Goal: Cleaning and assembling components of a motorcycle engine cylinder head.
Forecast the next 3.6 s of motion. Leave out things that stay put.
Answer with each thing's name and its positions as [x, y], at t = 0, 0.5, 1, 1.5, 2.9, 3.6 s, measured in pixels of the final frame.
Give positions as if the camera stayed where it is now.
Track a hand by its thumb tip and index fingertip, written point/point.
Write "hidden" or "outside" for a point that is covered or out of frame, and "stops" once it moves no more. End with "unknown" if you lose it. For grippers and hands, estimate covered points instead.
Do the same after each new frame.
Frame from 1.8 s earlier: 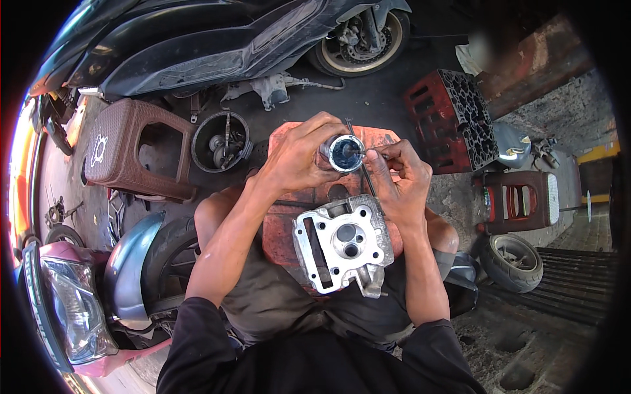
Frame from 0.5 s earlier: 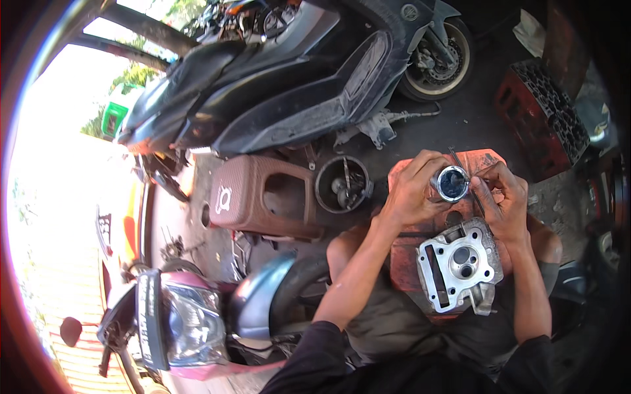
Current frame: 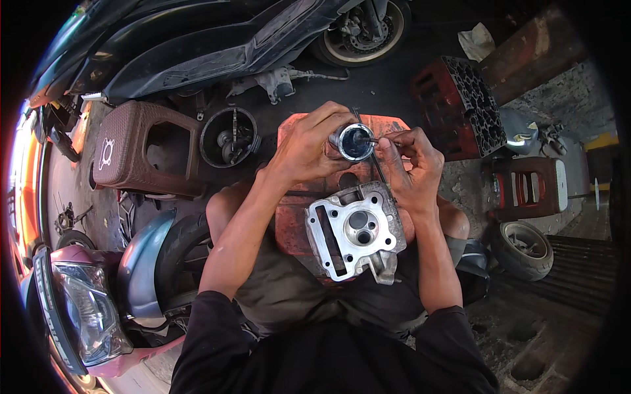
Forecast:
engine valve: [376, 140] [380, 142] [382, 142] [399, 128] stops
left hand: [352, 159]/[356, 120] [356, 161]/[361, 120] [354, 159]/[360, 119] [351, 160]/[355, 119] [374, 195]/[386, 135] [372, 194]/[381, 130]
right hand: [382, 142]/[390, 144] [388, 144]/[395, 145] [388, 148]/[396, 144] [426, 133]/[425, 133] [430, 130]/[427, 132] [428, 133]/[424, 137]

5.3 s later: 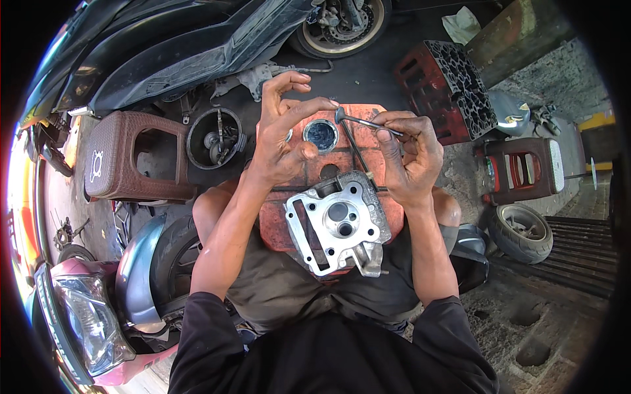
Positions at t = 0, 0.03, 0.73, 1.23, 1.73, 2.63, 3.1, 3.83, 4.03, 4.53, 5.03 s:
engine valve: [363, 122] [363, 120] [374, 111] [372, 112] [375, 111] [378, 112] [377, 114] [378, 114] [378, 114] [380, 115] [381, 110]
left hand: [325, 160]/[330, 104] [326, 159]/[329, 103] [315, 164]/[331, 95] [333, 181]/[341, 110] [330, 178]/[335, 105] [335, 186]/[342, 106] [338, 186]/[345, 109] [342, 196]/[349, 116] [345, 194]/[352, 115] stops
right hand: [377, 128]/[387, 125] [377, 127]/[386, 125] [397, 114]/[404, 109] [392, 115]/[399, 110] [397, 114]/[403, 109] [399, 115]/[405, 108] [398, 116]/[405, 109] [399, 117]/[407, 108] [398, 118]/[406, 109] [401, 116]/[408, 107] [403, 114]/[409, 104]

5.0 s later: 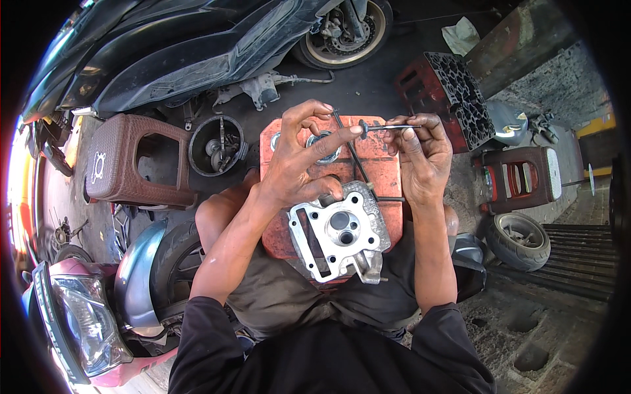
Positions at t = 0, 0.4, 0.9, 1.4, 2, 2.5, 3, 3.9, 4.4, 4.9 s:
engine valve: [384, 127] [376, 131] [375, 132] [378, 133] [387, 130] [390, 129] [393, 129] [408, 129] [391, 113] [337, 127]
left hand: [347, 206]/[357, 129] [342, 200]/[344, 118] [347, 195]/[345, 119] [351, 193]/[351, 120] [354, 197]/[360, 127] [354, 203]/[363, 128] [355, 201]/[366, 131] [271, 113]/[269, 112] [326, 144]/[324, 122] [340, 140]/[342, 121]
right hand: [405, 132]/[410, 121] [394, 136]/[400, 127] [387, 136]/[397, 129] [389, 136]/[401, 132] [408, 132]/[414, 129] [419, 129]/[420, 128] [426, 127]/[423, 126] [439, 120]/[434, 116] [419, 122]/[414, 118] [368, 146]/[361, 141]

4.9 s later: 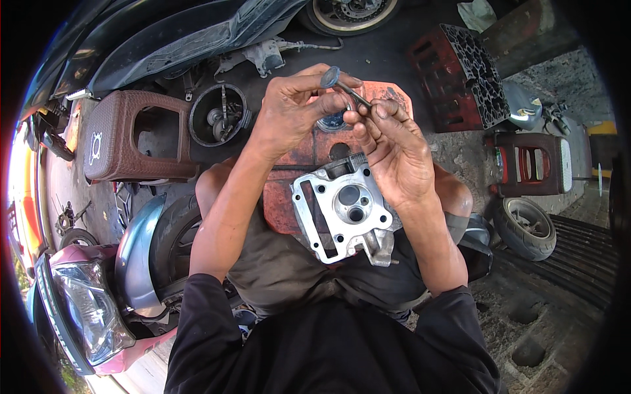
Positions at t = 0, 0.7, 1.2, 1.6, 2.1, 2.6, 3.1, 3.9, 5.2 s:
engine valve: [348, 90] [366, 170] [355, 207] [358, 211] [359, 217] [352, 211] [352, 194] stops
left hand: [351, 104]/[354, 83] [362, 192]/[363, 177] [351, 221]/[344, 208] [348, 223]/[343, 209] [343, 230]/[339, 219] [341, 232]/[338, 213] [356, 248]/[345, 188] [331, 232]/[307, 172] [238, 263]/[241, 230]
right hand: [384, 112]/[376, 106] [443, 98]/[436, 86] [461, 100]/[450, 86] [460, 101]/[449, 86] [455, 100]/[445, 87] [442, 98]/[435, 89] [422, 111]/[418, 105] [425, 125]/[421, 119] [437, 280]/[441, 279]

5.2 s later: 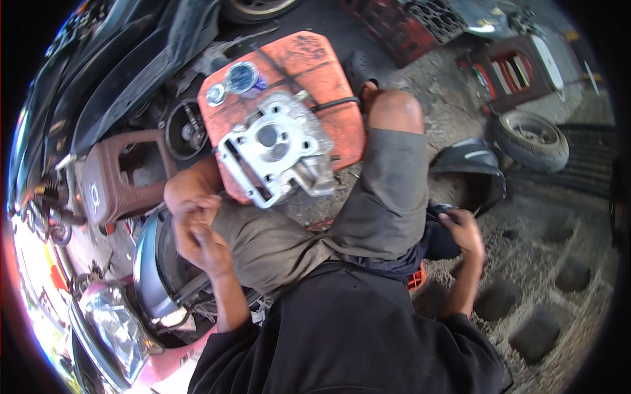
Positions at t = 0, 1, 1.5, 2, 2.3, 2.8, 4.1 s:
round metal lid: [216, 95] [216, 95] [216, 95] [235, 91] [230, 94] [229, 83] [254, 72]
dark navy rag: [426, 241] [325, 283] [346, 271] [346, 271] hidden hidden hidden
left hand: [192, 226]/[200, 203] [336, 291]/[328, 287] [195, 197]/[198, 192] [233, 104]/[225, 75] [230, 104]/[218, 78] [212, 82]/[212, 71] [184, 77]/[192, 73]
right hand: [445, 215]/[451, 213] [349, 292]/[326, 267] [408, 256]/[388, 218] [296, 80]/[286, 50] [276, 100]/[256, 51] [269, 104]/[253, 54] [272, 74]/[245, 59]

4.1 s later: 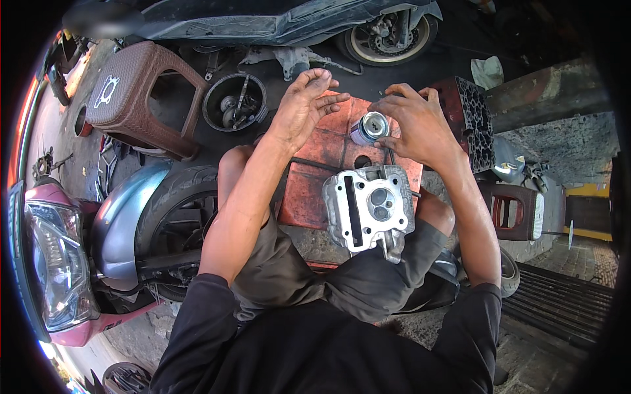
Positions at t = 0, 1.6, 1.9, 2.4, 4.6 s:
small tin of blue-grey paste: [371, 128] [362, 136] [361, 136] [358, 136] hidden
left hand: [323, 74]/[327, 76] [302, 73]/[308, 73] [278, 64]/[289, 68] [266, 61]/[282, 66] [243, 76]/[254, 81]
right hand: [386, 137]/[378, 108] [344, 104]/[357, 69] [323, 97]/[334, 60] [319, 104]/[326, 64] [393, 273]/[399, 269]

